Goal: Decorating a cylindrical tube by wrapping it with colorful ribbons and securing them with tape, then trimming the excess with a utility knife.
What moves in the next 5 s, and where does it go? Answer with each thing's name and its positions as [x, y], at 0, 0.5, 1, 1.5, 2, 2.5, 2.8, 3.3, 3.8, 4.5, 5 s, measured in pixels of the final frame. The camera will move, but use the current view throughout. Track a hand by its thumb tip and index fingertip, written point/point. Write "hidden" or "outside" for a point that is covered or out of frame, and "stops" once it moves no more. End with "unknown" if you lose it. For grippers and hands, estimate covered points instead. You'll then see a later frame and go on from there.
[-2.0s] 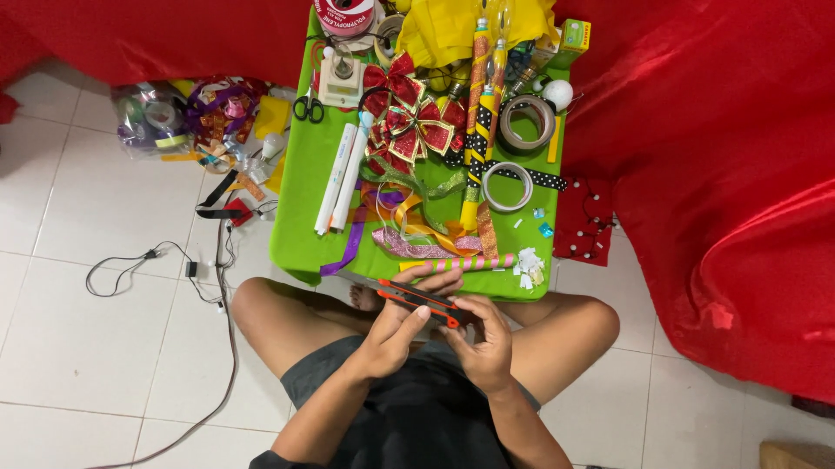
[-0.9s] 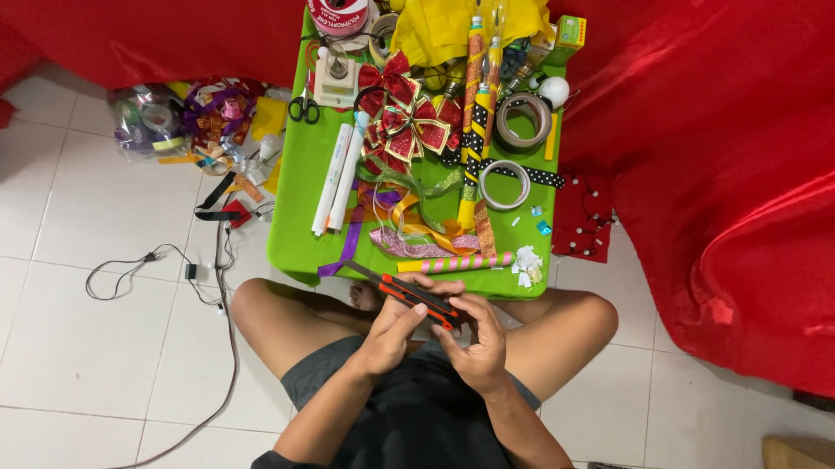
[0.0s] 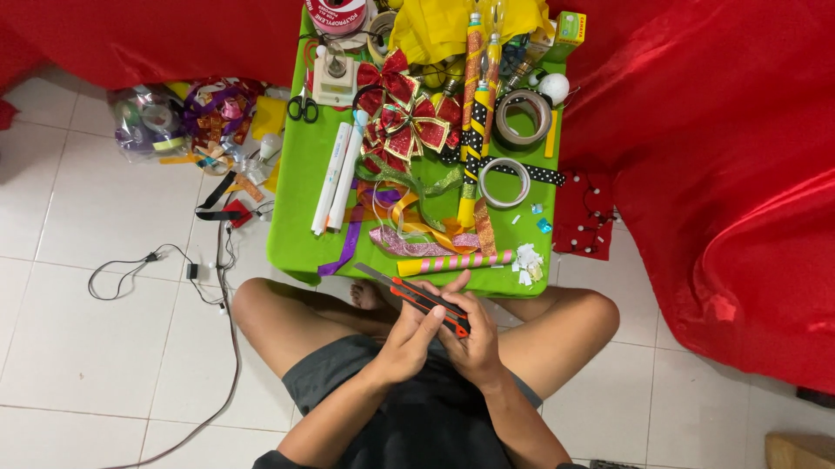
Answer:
black and orange utility knife: [425, 301] [424, 301] [428, 301] [445, 293] [537, 214] [548, 212] [515, 211] [562, 217] [499, 254] [462, 266] [453, 277]
white tape roll: [504, 182] [504, 182] [504, 182] [504, 182] [504, 182] [504, 182] [504, 182] [526, 181] [450, 258] [420, 259] [428, 257]
left hand: [442, 313]/[443, 297] [441, 310]/[438, 294] [444, 311]/[439, 293] [459, 304]/[459, 264] [452, 300]/[458, 290] [448, 294]/[453, 287] [456, 294]/[463, 285] [439, 284]/[443, 278] [448, 296]/[429, 264] [419, 279]/[407, 272] [424, 278]/[411, 272]
right hand: [432, 326]/[446, 297] [434, 322]/[444, 295] [437, 325]/[445, 295] [446, 328]/[442, 301] [527, 235]/[526, 217] [535, 212]/[543, 210] [508, 218]/[514, 221] [529, 217]/[552, 228] [479, 280]/[481, 262] [444, 290]/[450, 275] [442, 295]/[454, 283]

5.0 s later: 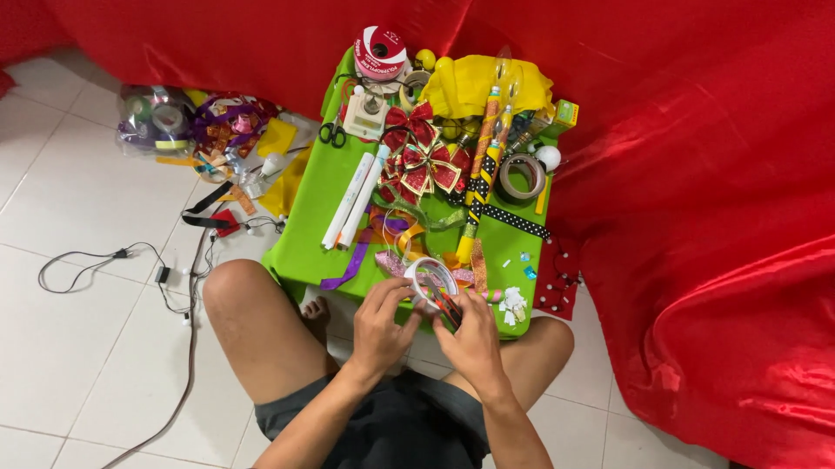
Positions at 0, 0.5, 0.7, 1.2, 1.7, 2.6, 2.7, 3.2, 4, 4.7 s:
black and orange utility knife: [446, 307] [462, 305] [481, 308] [512, 314] [515, 317] [517, 322] [518, 322] [517, 322] [516, 323] [508, 327]
white tape roll: [432, 283] [433, 291] [441, 305] [454, 332] [458, 335] [456, 334] [457, 332] [456, 330] [456, 329] [452, 323]
left hand: [425, 301]/[415, 294] [433, 318]/[432, 295] [424, 318]/[434, 312] [437, 347]/[443, 313] [433, 353]/[439, 316] [433, 349]/[437, 326] [433, 348]/[437, 325] [430, 346]/[435, 323] [429, 346]/[433, 325] [430, 333]/[430, 313]
right hand: [433, 323]/[447, 313] [439, 330]/[451, 312] [453, 329]/[459, 317] [475, 327]/[501, 329] [479, 332]/[504, 330] [474, 338]/[506, 339] [474, 339]/[506, 340] [471, 338]/[504, 340] stops

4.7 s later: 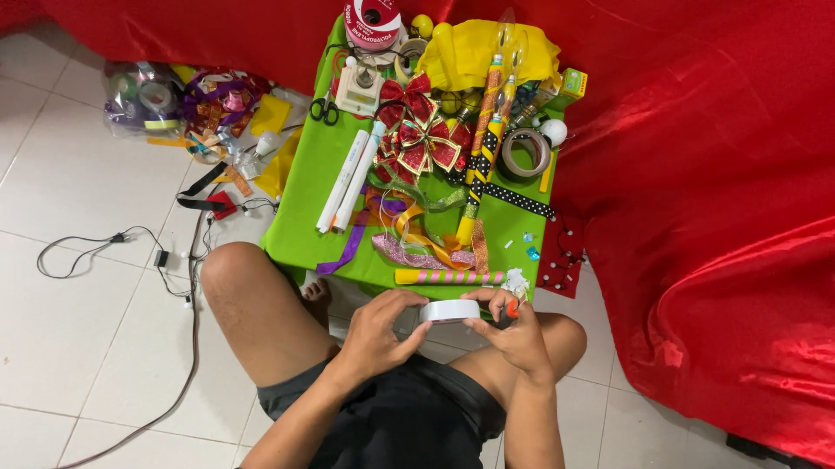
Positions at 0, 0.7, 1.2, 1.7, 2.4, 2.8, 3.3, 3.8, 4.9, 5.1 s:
black and orange utility knife: [508, 314] [505, 315] [503, 316] [500, 315] [521, 313] [516, 300] [495, 307] [476, 311] [461, 319] [453, 327]
white tape roll: [450, 311] [452, 310] [450, 307] [447, 305] [455, 314] [456, 320] [395, 273] [387, 272] stops
left hand: [427, 322]/[428, 301] [424, 317]/[427, 300] [424, 316]/[422, 299] [419, 306]/[417, 305] [419, 314]/[429, 300] [431, 325]/[449, 326] [387, 279]/[401, 294] [402, 293]/[407, 277] [378, 282]/[388, 304] [380, 284]/[393, 301]
right hand: [465, 324]/[499, 327] [462, 322]/[497, 328] [462, 318]/[494, 326] [459, 317]/[491, 326] [476, 319]/[506, 326] [475, 309]/[502, 315] [471, 315]/[487, 320] [458, 321]/[465, 321] [446, 335]/[450, 323] [446, 340]/[449, 325]

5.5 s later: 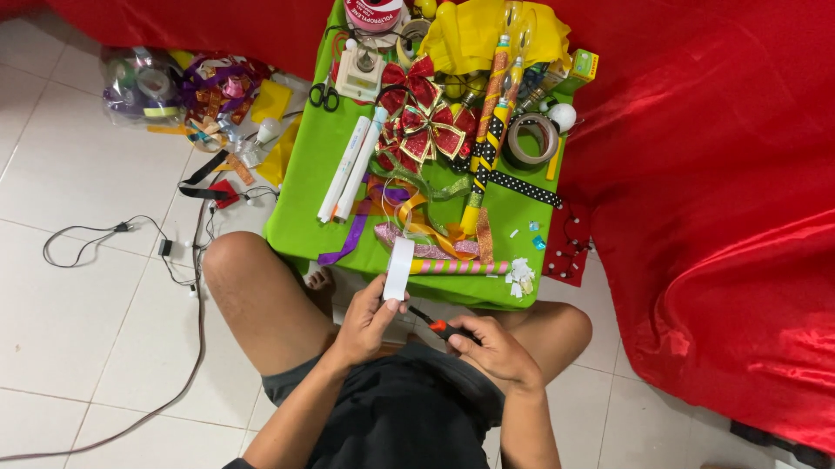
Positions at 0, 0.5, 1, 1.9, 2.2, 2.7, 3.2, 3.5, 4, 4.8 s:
white tape roll: [398, 271] [415, 280] [420, 282] [419, 279] stops
left hand: [395, 296]/[407, 300] [411, 311]/[415, 316] [418, 314]/[417, 324] [413, 312]/[418, 322] [415, 308]/[417, 318] [417, 307]/[421, 316] [416, 306]/[421, 317] stops

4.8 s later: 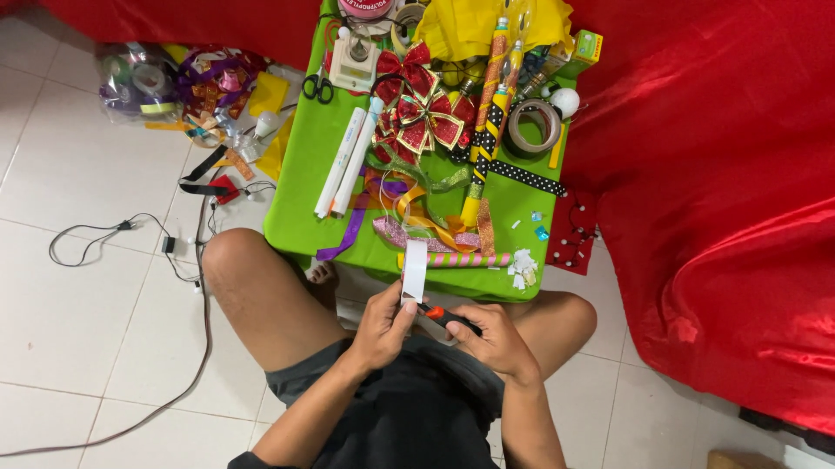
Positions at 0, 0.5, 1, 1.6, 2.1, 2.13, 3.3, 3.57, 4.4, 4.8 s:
black and orange utility knife: [447, 319] [471, 314] [490, 294] [538, 271] [564, 186] [562, 186] [475, 285] [476, 287] [501, 298] [505, 297]
white tape roll: [415, 270] [399, 264] [433, 303] [483, 287] [520, 193] stops
small piece of white tape: hidden hidden [431, 334] [416, 295] [409, 289] [409, 289] [433, 294] [435, 301] [486, 301] [503, 303]
left hand: [410, 305]/[422, 308] [399, 292]/[413, 294] [424, 341]/[425, 326] [422, 299]/[433, 269] [411, 295]/[420, 279] [411, 295]/[419, 279] [432, 301]/[432, 276] [432, 309]/[434, 280] [496, 308]/[502, 289] [510, 310]/[518, 294]
right hand: [451, 323]/[445, 332] [475, 317]/[463, 327] [465, 315]/[476, 273] [505, 294]/[522, 281] [540, 192]/[549, 198] [540, 193]/[550, 197] [445, 305]/[454, 295] [447, 307]/[458, 300] [485, 310]/[489, 298] [493, 313]/[496, 296]

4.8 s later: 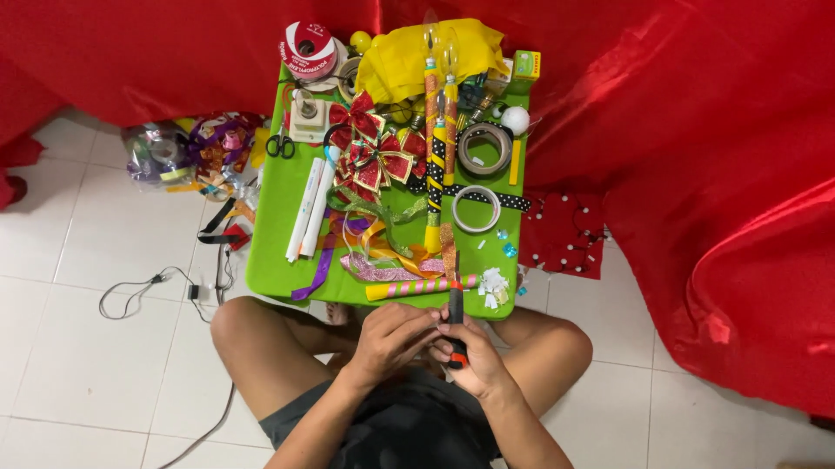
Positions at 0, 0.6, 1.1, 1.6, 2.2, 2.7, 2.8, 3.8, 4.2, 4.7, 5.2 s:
black and orange utility knife: [455, 315] [434, 307] [423, 303] [416, 304] [413, 304] [428, 310] [431, 311] [425, 326] [421, 327] [413, 325] [410, 325]
small piece of white tape: [441, 323] [421, 315] [406, 311] [399, 317] [396, 317] [381, 314] [373, 308] [382, 301] stops
left hand: [436, 331]/[436, 315] [418, 326]/[414, 314] [402, 325]/[398, 310] [393, 321]/[392, 315] [386, 323]/[387, 319] [379, 320]/[379, 311] [374, 316]/[373, 303] [382, 309]/[381, 294] [381, 308]/[380, 296] [381, 303]/[378, 297] [377, 301]/[374, 298]
right hand: [444, 332]/[446, 315] [430, 322]/[421, 308] [417, 317]/[410, 301] [406, 315]/[405, 302] [409, 318]/[405, 306] [421, 315]/[416, 311] [430, 319]/[422, 319] [416, 332]/[415, 320] [409, 331]/[409, 320] [403, 328]/[404, 322] [399, 327]/[398, 323]

